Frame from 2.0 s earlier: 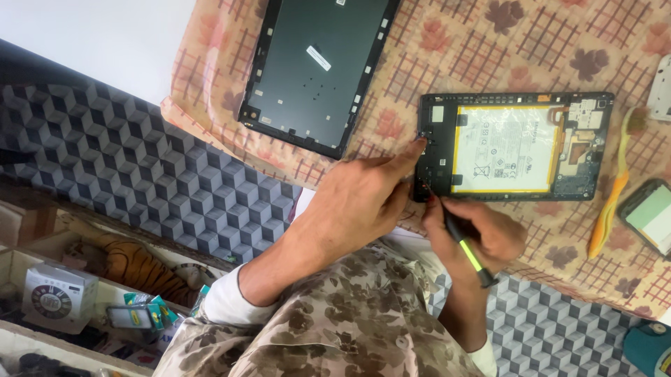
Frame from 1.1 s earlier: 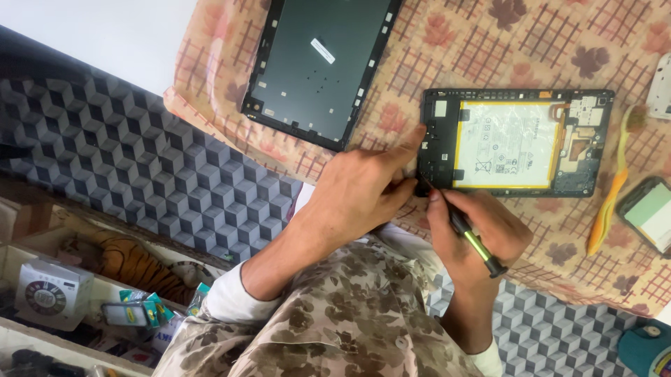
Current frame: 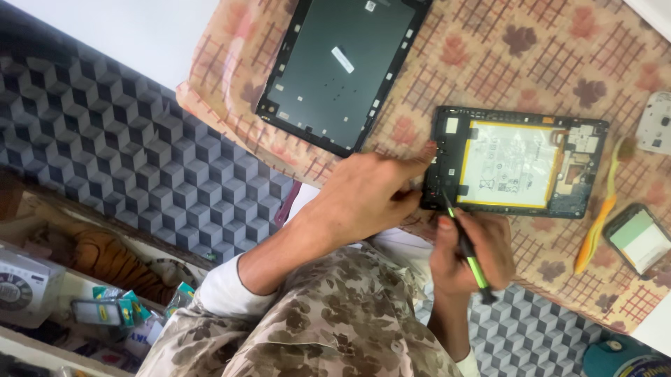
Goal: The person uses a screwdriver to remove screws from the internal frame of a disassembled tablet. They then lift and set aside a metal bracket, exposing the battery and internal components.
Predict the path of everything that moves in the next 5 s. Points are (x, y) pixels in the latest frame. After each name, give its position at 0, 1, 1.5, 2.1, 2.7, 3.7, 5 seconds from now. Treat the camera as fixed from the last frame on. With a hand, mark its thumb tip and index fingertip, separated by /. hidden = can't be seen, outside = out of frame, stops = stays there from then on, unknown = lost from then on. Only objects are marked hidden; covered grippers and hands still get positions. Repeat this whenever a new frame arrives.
black and green screwdriver: (468, 249) (535, 237) (529, 234) (531, 233) (511, 235) (507, 230) (498, 215)
long black bracket: (447, 157) (453, 161) (413, 102) (483, 43) (472, 58) stops
left hand: (410, 195)/(433, 146) (447, 201)/(490, 92) (408, 86)/(415, 48) outside (427, 169)/(430, 159) (444, 153)/(447, 148) (434, 160)/(443, 136)
right hand: (445, 212)/(460, 205) (514, 215)/(523, 212) (509, 212)/(524, 209) (511, 213)/(524, 207) (496, 215)/(514, 221) (493, 215)/(510, 218) (487, 202)/(499, 200)

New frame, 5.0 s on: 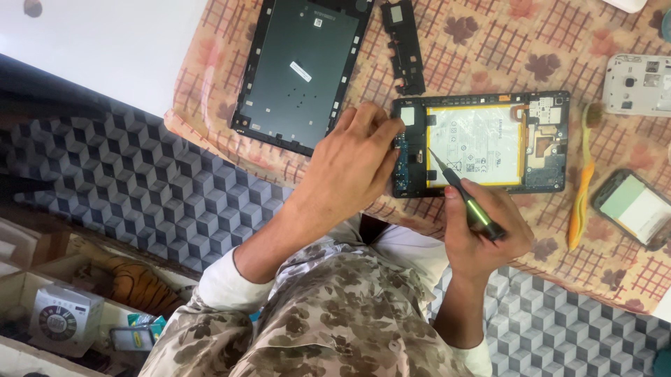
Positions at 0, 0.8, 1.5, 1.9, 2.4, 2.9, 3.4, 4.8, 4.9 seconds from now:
black and green screwdriver: (467, 197) (472, 199) (459, 215) (447, 234) (414, 225) (460, 246) (451, 242) (517, 235) (504, 205)
small blue circuit board: (402, 163) (402, 163) (402, 163) (402, 163) (381, 208) (381, 197) (376, 198) (359, 65) (359, 65)
left hand: (392, 151)/(397, 127) (382, 154)/(400, 139) (397, 148)/(399, 132) (397, 147)/(396, 123) (412, 160)/(396, 125) (328, 205)/(366, 216) (368, 227)/(375, 228) (395, 186)/(373, 107) (404, 193)/(385, 94)
right hand: (454, 186)/(466, 183) (457, 189)/(472, 185) (448, 202)/(456, 201) (433, 222)/(439, 211) (411, 217)/(415, 220) (445, 238)/(460, 231) (442, 233)/(457, 228) (523, 241)/(522, 228) (516, 214)/(524, 201)

